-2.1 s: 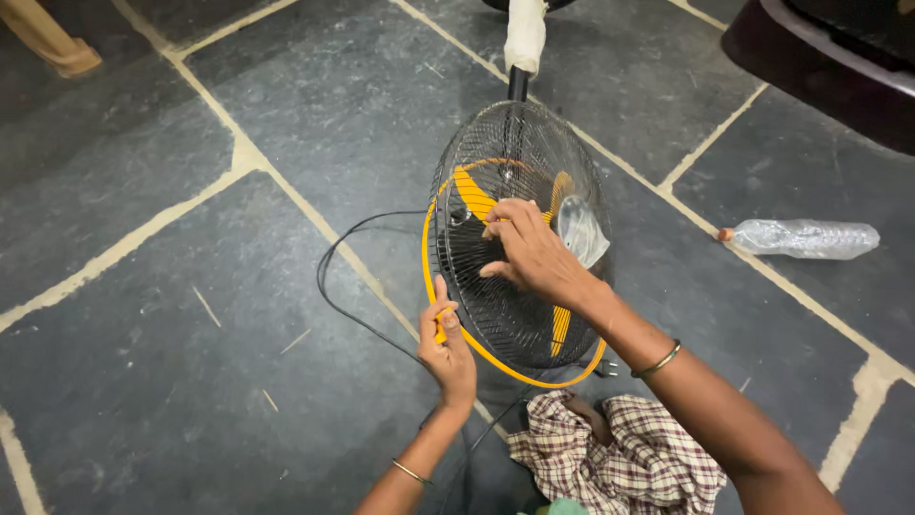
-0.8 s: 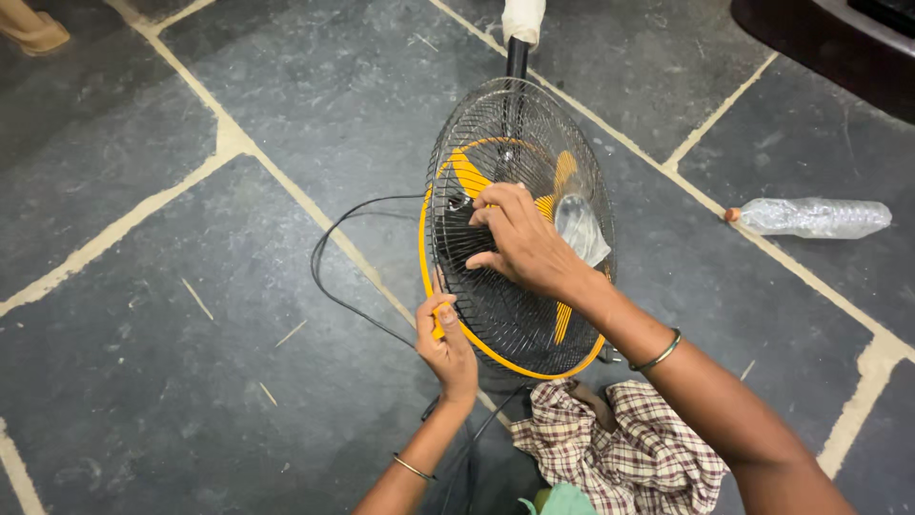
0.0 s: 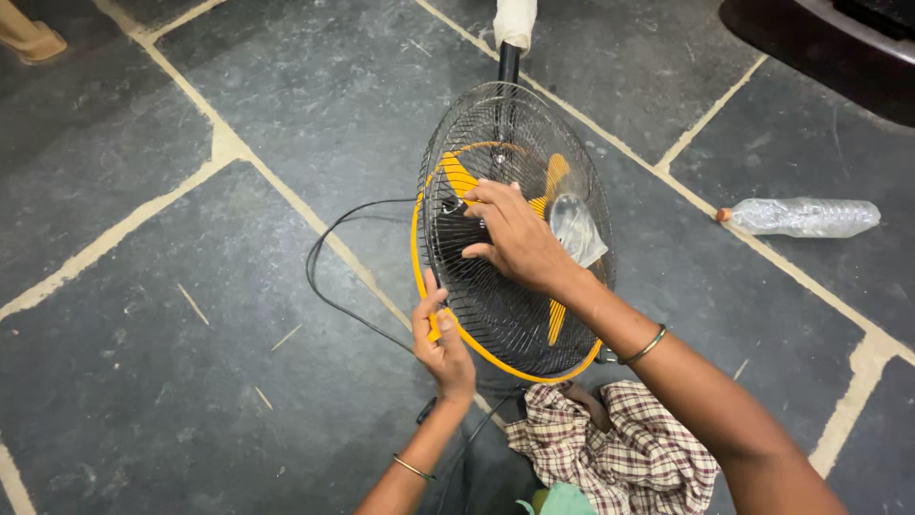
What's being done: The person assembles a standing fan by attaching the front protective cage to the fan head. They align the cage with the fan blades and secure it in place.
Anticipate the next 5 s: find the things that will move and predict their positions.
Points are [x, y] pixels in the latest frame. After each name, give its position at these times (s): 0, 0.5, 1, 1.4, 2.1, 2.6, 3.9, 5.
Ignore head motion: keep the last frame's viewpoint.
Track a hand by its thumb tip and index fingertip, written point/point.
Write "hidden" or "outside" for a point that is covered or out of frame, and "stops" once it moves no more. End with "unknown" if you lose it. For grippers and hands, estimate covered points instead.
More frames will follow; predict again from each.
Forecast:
orange plastic rim ring: [415, 236] [405, 209] [416, 164] [421, 144] [425, 154] [431, 155] [426, 159] [423, 157]
left hand: [440, 313]/[441, 290] [414, 287]/[392, 244] [414, 255]/[397, 207] [410, 244]/[394, 198] [417, 248]/[403, 211] [433, 252]/[415, 214] [424, 251]/[408, 214] [419, 247]/[402, 211]
right hand: [464, 256]/[471, 211] [464, 255]/[467, 212] [463, 254]/[466, 213] [464, 254]/[467, 213] [463, 251]/[463, 201] [477, 247]/[491, 194] [549, 249]/[551, 201] [497, 250]/[499, 212]

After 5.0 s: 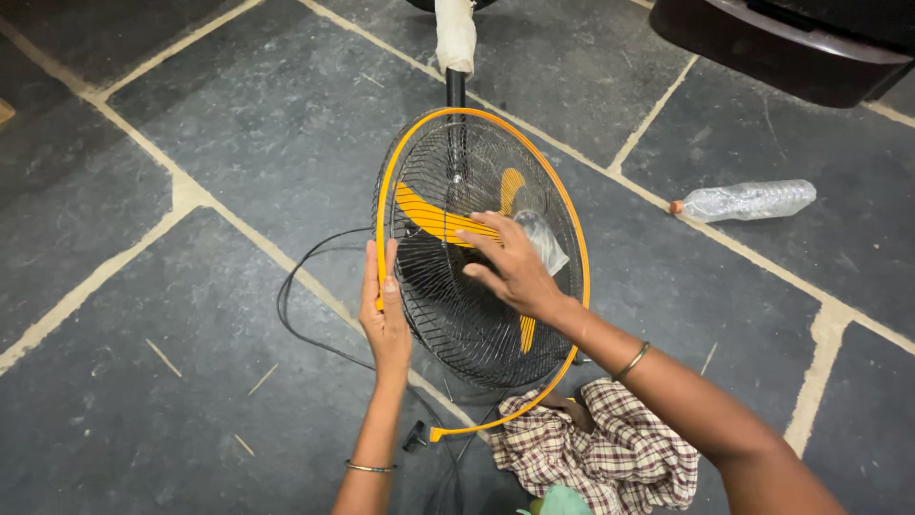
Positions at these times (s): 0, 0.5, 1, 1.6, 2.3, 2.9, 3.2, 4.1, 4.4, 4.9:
orange plastic rim ring: [383, 190] [386, 189] [382, 189] [378, 193] [353, 188] [374, 193] stops
left hand: [389, 278]/[369, 245] [388, 278]/[369, 244] [383, 280]/[366, 245] [393, 285]/[368, 254] [363, 276]/[344, 251] [388, 283]/[367, 257] [392, 284]/[370, 256] [396, 288]/[374, 258] stops

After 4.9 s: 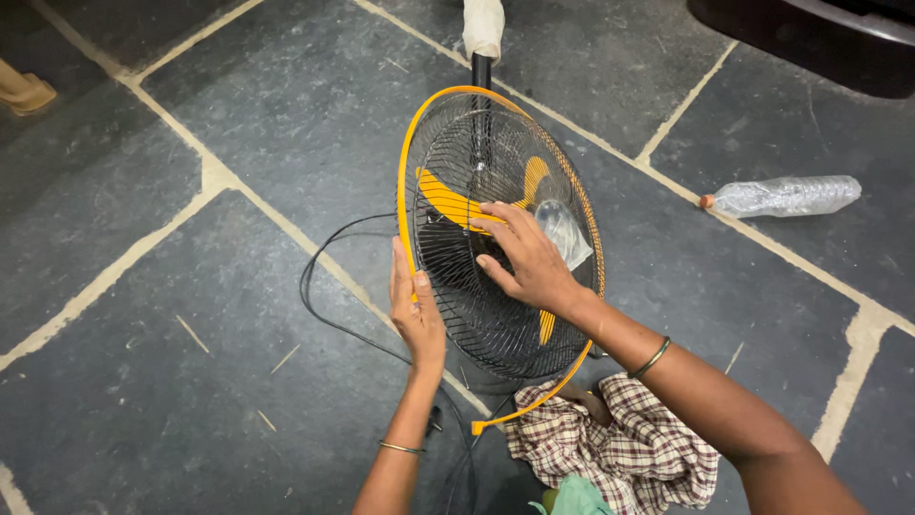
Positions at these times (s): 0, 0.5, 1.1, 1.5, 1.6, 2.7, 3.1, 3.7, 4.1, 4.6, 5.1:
orange plastic rim ring: [402, 172] [395, 174] [394, 188] [374, 169] [376, 165] [405, 176] [408, 161] [408, 160] [411, 178] [404, 173] [410, 181]
left hand: [419, 275]/[397, 246] [385, 269]/[382, 243] [415, 258]/[389, 239] [361, 249]/[357, 229] [359, 250]/[357, 229] [402, 260]/[390, 236] [378, 256]/[381, 235] [387, 256]/[383, 233] [406, 257]/[394, 234] stops

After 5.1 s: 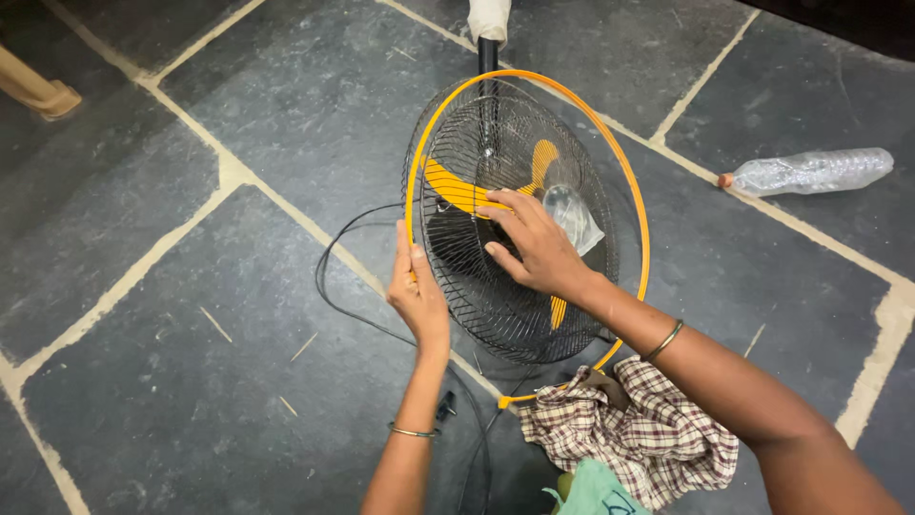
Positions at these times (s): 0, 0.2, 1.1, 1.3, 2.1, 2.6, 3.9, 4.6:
orange plastic rim ring: [413, 169] [406, 163] [407, 165] [408, 166] [406, 163] [407, 153] [408, 137] [399, 134]
left hand: [415, 249]/[397, 223] [409, 249]/[390, 222] [419, 249]/[400, 222] [422, 248]/[400, 221] [414, 243]/[403, 224] [416, 245]/[401, 214] stops
right hand: [489, 248]/[484, 210] [490, 249]/[484, 211] [489, 249]/[484, 210] [488, 249]/[483, 210] [488, 249]/[482, 211] [488, 251]/[482, 212] [623, 199]/[637, 181] [610, 245]/[612, 228]

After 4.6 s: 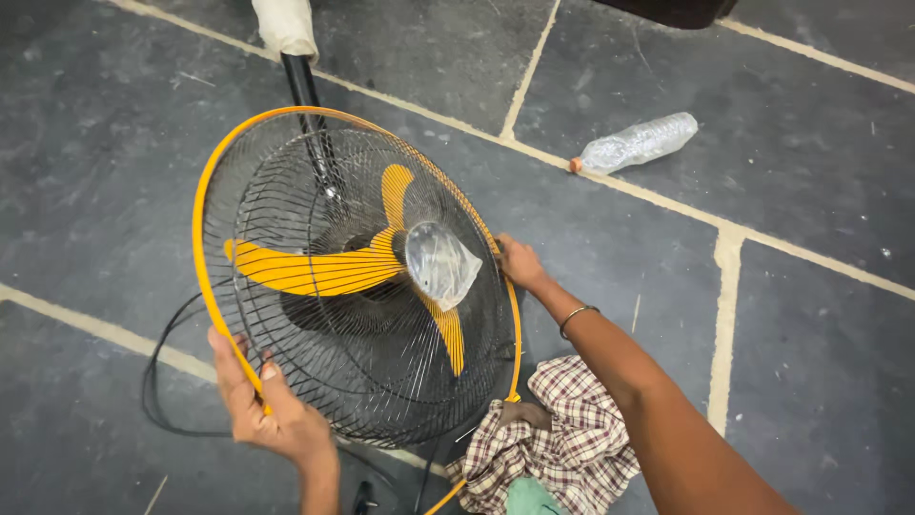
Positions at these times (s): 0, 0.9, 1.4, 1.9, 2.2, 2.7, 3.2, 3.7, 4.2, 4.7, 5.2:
orange plastic rim ring: [199, 207] [193, 211] [213, 212] [204, 222] [207, 215] [205, 219] [199, 225] [191, 223] [186, 231] [185, 232] [185, 240]
front wire fan cage: [372, 272] [365, 276] [370, 271] [366, 270] [365, 274] [365, 276] [364, 277] [362, 274] [362, 284] stops
left hand: [269, 371]/[214, 336] [265, 374]/[209, 341] [259, 364]/[219, 332] [248, 368]/[218, 335] [245, 375]/[208, 341] [237, 381]/[210, 345] [235, 389]/[205, 354] [236, 377]/[202, 343] [227, 391]/[194, 354] [220, 399]/[187, 361] [222, 402]/[188, 363]
right hand: [497, 255]/[494, 237] [505, 262]/[503, 257] [499, 267]/[495, 265] [500, 264]/[498, 274] [501, 267]/[497, 273] [495, 272]/[495, 273] [507, 299]/[502, 263] [503, 335]/[507, 304] [498, 365]/[505, 319] [480, 393]/[475, 378] [470, 403]/[458, 401]

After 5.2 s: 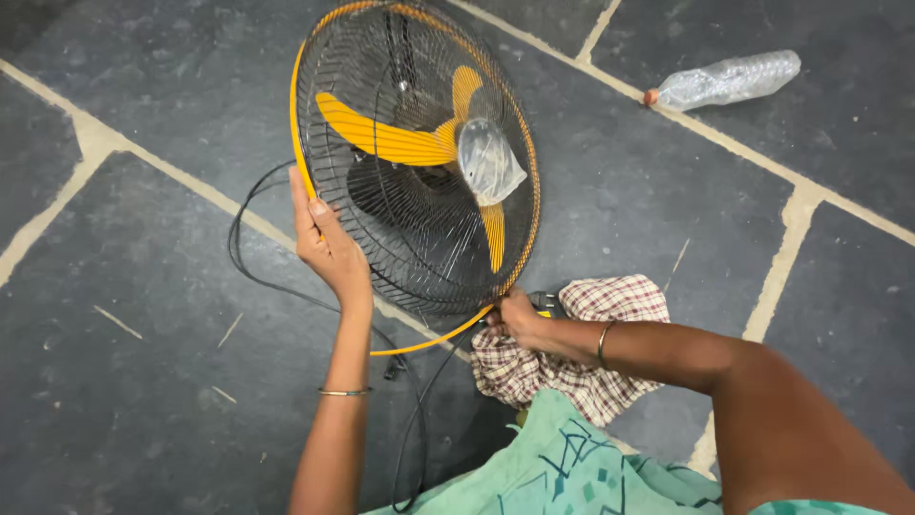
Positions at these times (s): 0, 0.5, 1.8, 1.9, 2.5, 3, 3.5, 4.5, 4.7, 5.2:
orange plastic rim ring: [293, 93] [292, 106] [291, 123] [295, 124] [315, 146] [292, 130] [310, 41] outside outside outside
left hand: [316, 203]/[294, 172] [318, 208]/[293, 177] [326, 217]/[292, 189] [327, 219]/[294, 189] [336, 231]/[308, 193] [290, 203]/[275, 173] [302, 130]/[289, 96] [314, 19]/outside [297, 31]/outside [257, 107]/[246, 80]
right hand: [497, 300]/[487, 296] [492, 292]/[482, 297] [486, 294]/[478, 300] [486, 294]/[479, 300] [479, 295]/[474, 298] [479, 297]/[471, 303] [478, 300]/[465, 310] stops

